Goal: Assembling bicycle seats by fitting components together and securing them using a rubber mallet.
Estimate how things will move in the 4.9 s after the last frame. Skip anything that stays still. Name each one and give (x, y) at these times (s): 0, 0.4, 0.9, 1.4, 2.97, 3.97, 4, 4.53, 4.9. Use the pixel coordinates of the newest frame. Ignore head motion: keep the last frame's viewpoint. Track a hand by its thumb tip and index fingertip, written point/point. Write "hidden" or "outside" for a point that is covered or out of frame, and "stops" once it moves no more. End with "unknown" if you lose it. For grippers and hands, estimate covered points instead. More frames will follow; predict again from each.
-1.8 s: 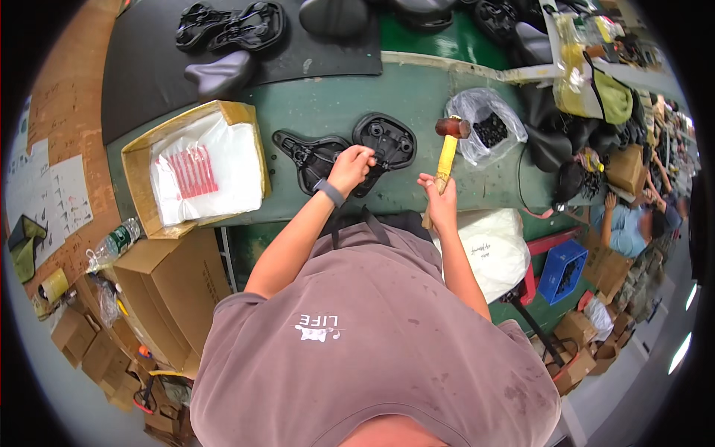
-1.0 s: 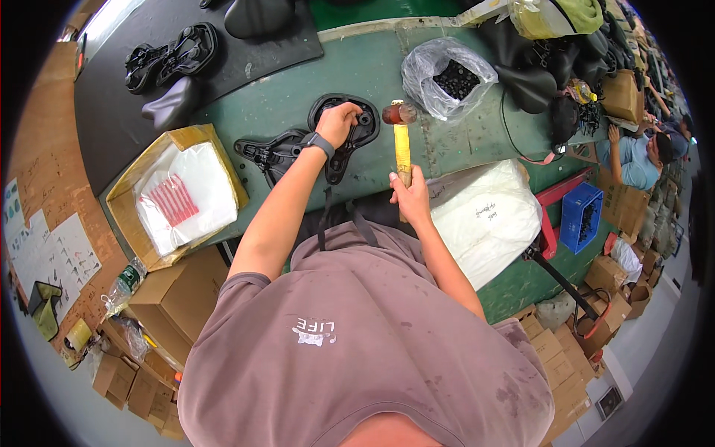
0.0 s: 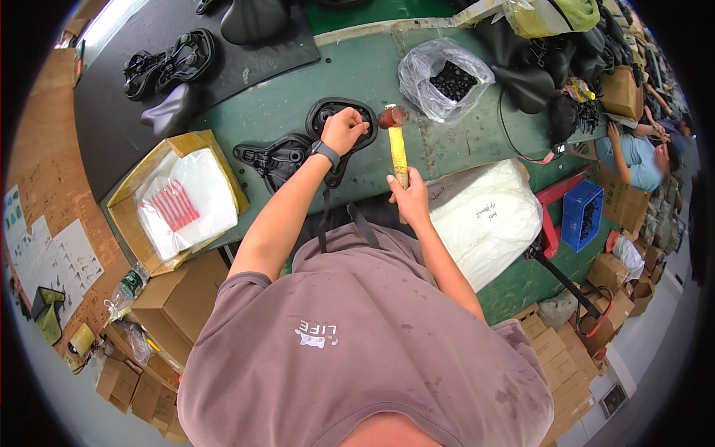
yellow-handled mallet: (397, 145) (410, 146) (403, 145) (400, 145) (392, 144) (386, 142) (386, 142) (358, 126) (346, 138)
left hand: (367, 123)/(358, 125) (345, 113)/(351, 109) (368, 129)/(365, 117) (366, 127)/(368, 114) (363, 122)/(363, 117) (330, 114)/(332, 110) (330, 114)/(331, 108) (328, 116)/(322, 101) (276, 130)/(272, 124)
right hand: (389, 175)/(397, 172) (398, 171)/(404, 170) (394, 173)/(401, 171) (391, 175)/(399, 172) (388, 175)/(398, 164) (381, 174)/(391, 161) (380, 173)/(390, 161) (355, 158)/(369, 139) (357, 166)/(368, 151)

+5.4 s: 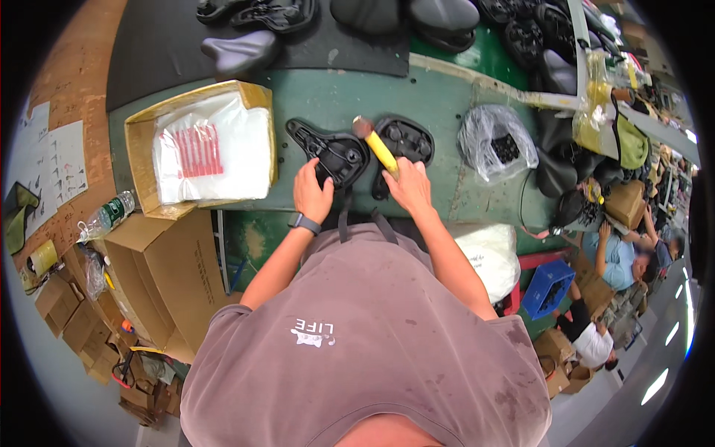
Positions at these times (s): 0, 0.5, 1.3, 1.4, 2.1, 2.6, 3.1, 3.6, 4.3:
yellow-handled mallet: (378, 146) (460, 107) (483, 99) (429, 148) (466, 87) (458, 93) (473, 106) (396, 147) (406, 177)
black bicycle saddle: (402, 145) (404, 130) (199, 11) (166, 82) stops
black bicycle saddle: (444, 13) (444, 13) (451, 83) (431, 119) (400, 164) stops
black bicycle saddle: (365, 12) (365, 12) (365, 12) (365, 12) (354, 75) (356, 82) stops
left hand: (327, 179)/(316, 162) (406, 164)/(399, 135) outside outside (371, 130)/(369, 112) (422, 117)/(419, 116) (428, 110)/(433, 110) (287, 168)/(286, 165) (289, 149)/(280, 155)
right hand: (389, 172)/(402, 164) (431, 118)/(439, 116) (448, 101)/(471, 97) (438, 158)/(447, 152) (458, 113)/(468, 110) (449, 116)/(461, 114) (443, 127)/(449, 123) (378, 185)/(382, 177) (388, 213)/(392, 209)

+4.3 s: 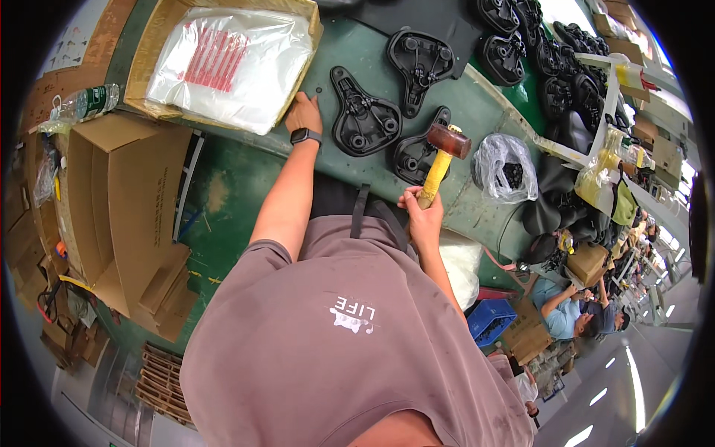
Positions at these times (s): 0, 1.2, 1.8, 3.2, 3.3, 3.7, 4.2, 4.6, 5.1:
yellow-handled mallet: (439, 163) (465, 225) (472, 223) (458, 202) (456, 204) (444, 201) (420, 189) (408, 196) (425, 188)
left hand: (317, 99)/(304, 101) (305, 102)/(309, 104) (431, 175)/(431, 168) (412, 170)/(414, 160) (409, 170)/(415, 160) (401, 172)/(410, 158) (372, 157)/(377, 157) (374, 158)/(375, 153) (374, 138)/(377, 132)
right hand: (409, 192)/(413, 190) (436, 227)/(438, 228) (446, 232)/(448, 231) (445, 231)/(464, 214) (444, 233)/(462, 215) (434, 233)/(453, 214) (416, 217)/(434, 197) (403, 229)/(423, 210) (413, 223)/(433, 206)

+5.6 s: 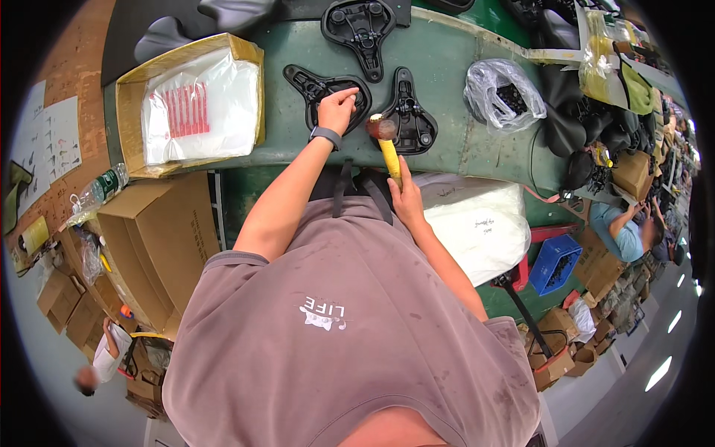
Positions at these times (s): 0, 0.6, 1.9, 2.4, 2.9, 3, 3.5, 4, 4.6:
yellow-handled mallet: (388, 149) (405, 99) (375, 129) (344, 144) (411, 58) (430, 60) outside outside (437, 39)
black bicycle saddle: (331, 98) (331, 98) (331, 98) (331, 98) (328, 94) (325, 70) (123, 10) outside outside
black bicycle saddle: (407, 118) (407, 118) (407, 118) (407, 118) (401, 94) (403, 93) (198, 3) outside outside
black bicycle saddle: (359, 29) (359, 29) (359, 29) (359, 29) (359, 29) (359, 29) (359, 29) (364, 25) (169, 1)
black bicycle saddle: hidden outside outside outside outside outside outside outside (405, 57)
left hand: (352, 96)/(355, 89) (353, 100)/(355, 85) (335, 126)/(340, 112) (294, 126)/(294, 120) (339, 88)/(328, 81) (325, 73)/(312, 58) outside (382, 28)/(348, 16) outside
right hand: (391, 179)/(406, 154) (394, 138)/(415, 114) (384, 167)/(394, 137) (366, 172)/(371, 145) (408, 92)/(421, 92) (408, 86)/(418, 87) outside outside (421, 52)/(431, 57)

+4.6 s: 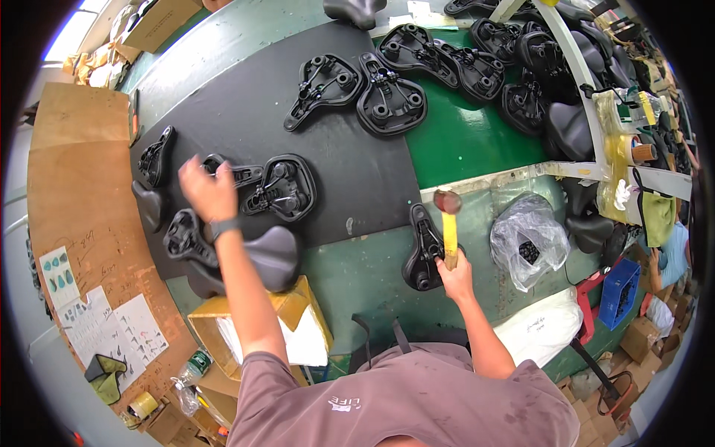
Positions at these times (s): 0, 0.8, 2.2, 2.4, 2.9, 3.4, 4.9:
yellow-handled mallet: (449, 229) (450, 111) (450, 54) (466, 75) (484, 159) (477, 96) (527, 290)
black bicycle saddle: (426, 255) (478, 153) (443, 311) stops
black bicycle saddle: (324, 87) (345, 144) (378, 300) stops
black bicycle saddle: (416, 50) (416, 50) (403, 51) (384, 68) (343, 217) stops
black bicycle saddle: (476, 69) (476, 69) (470, 69) (461, 91) (469, 228) (473, 236) (473, 236)
dark gray bicycle saddle: (355, 9) (355, 9) (355, 9) (355, 9) (355, 9) (357, 1) (361, 151)
black bicycle saddle: (523, 103) (523, 103) (523, 103) (523, 103) (523, 103) (506, 104) (448, 180)
left hand: (227, 168)/(197, 160) (357, 182)/(317, 162) (409, 69)/(412, 39) (395, 96)/(397, 66) (352, 173)/(328, 163) (362, 29)/(346, 11) (526, 246)/(525, 238)
right hand: (439, 256)/(448, 253) (473, 150)/(479, 139) (467, 87)/(475, 78) (472, 115)/(483, 104) (497, 192)/(509, 181) (485, 125)/(495, 123) (513, 306)/(518, 309)

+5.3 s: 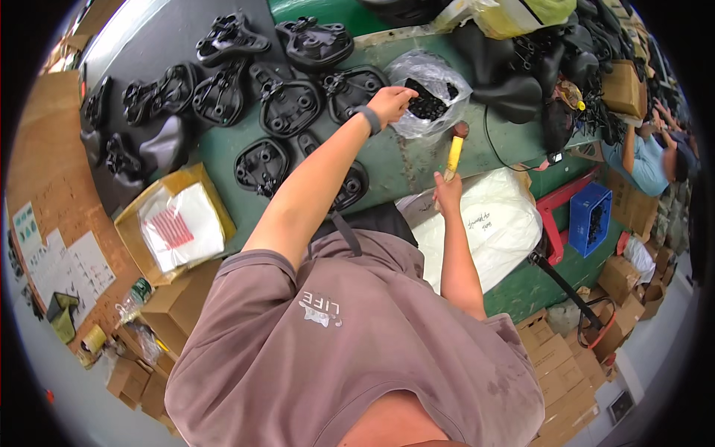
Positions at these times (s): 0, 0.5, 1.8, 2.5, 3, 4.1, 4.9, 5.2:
yellow-handled mallet: (455, 154) (429, 204) (382, 197) (388, 188) (359, 208) (353, 220) (351, 187) (324, 163)
left hand: (407, 95)/(413, 97) (343, 191)/(353, 183) (350, 174)/(348, 169) (330, 202)/(330, 196) (335, 193)/(334, 181) (312, 205)/(315, 196) (261, 180)/(270, 176) (258, 152)/(262, 148)
right hand: (435, 171)/(443, 176) (408, 225)/(416, 228) (389, 227)/(394, 213) (386, 223)/(391, 215) (369, 242)/(374, 229) (366, 241)/(372, 225) (368, 217)/(374, 210) (339, 194)/(346, 189)

